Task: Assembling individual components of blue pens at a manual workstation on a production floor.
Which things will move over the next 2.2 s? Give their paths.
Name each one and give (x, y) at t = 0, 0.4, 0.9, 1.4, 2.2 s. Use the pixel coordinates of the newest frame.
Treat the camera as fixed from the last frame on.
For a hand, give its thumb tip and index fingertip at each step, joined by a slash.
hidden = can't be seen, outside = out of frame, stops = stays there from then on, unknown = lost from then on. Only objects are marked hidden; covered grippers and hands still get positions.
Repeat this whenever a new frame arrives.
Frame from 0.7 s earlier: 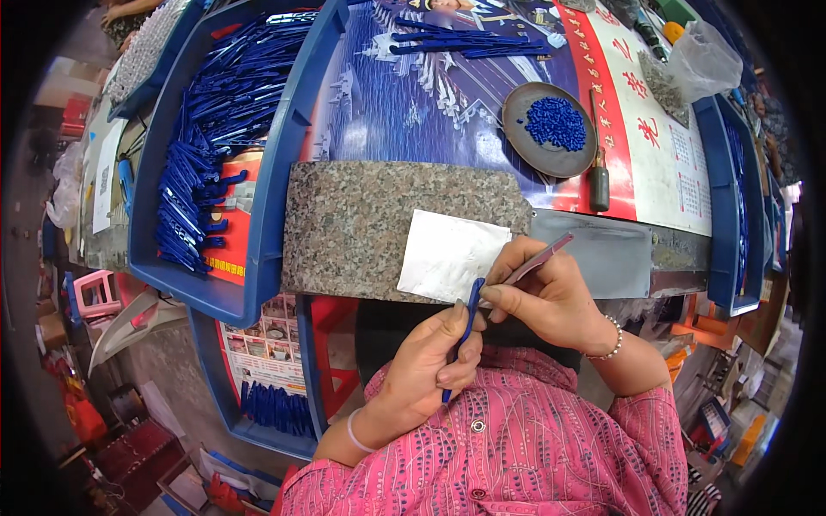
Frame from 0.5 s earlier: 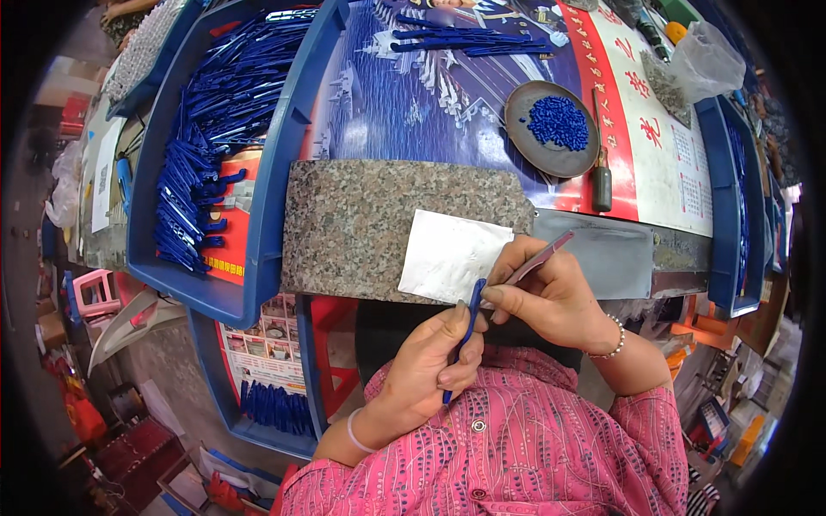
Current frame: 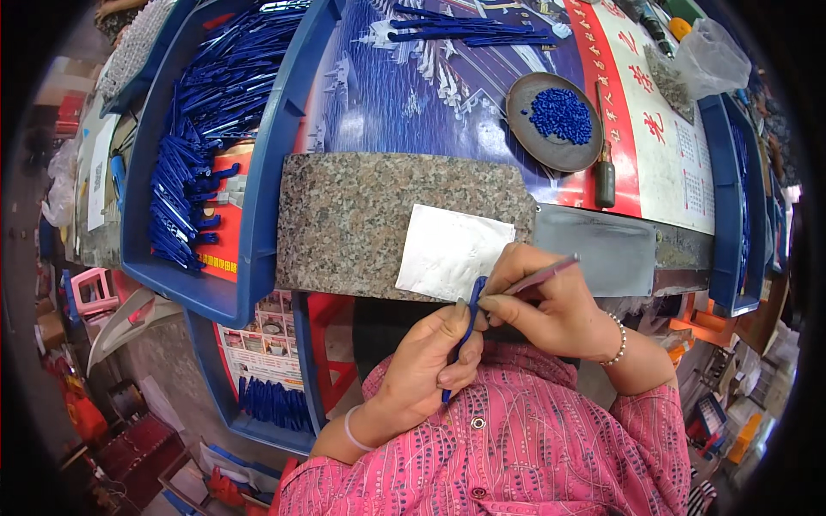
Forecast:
blue pen part: (466, 332) (462, 333) (458, 350) (450, 348) (447, 335)
metal tweezers: (538, 276) (524, 316) (663, 180) (647, 159) hidden
dark-handled screwdriver: (605, 166) (605, 166) (605, 166) (605, 166) (646, 154)
left hand: (458, 306)/(481, 325) (457, 303)/(479, 326) (450, 319)/(473, 341) (440, 316)/(474, 321) (453, 333)/(471, 316)
right hand: (489, 303)/(499, 299) (483, 320)/(490, 312) (649, 196)/(655, 165) (639, 182)/(646, 152) (634, 163)/(648, 126)

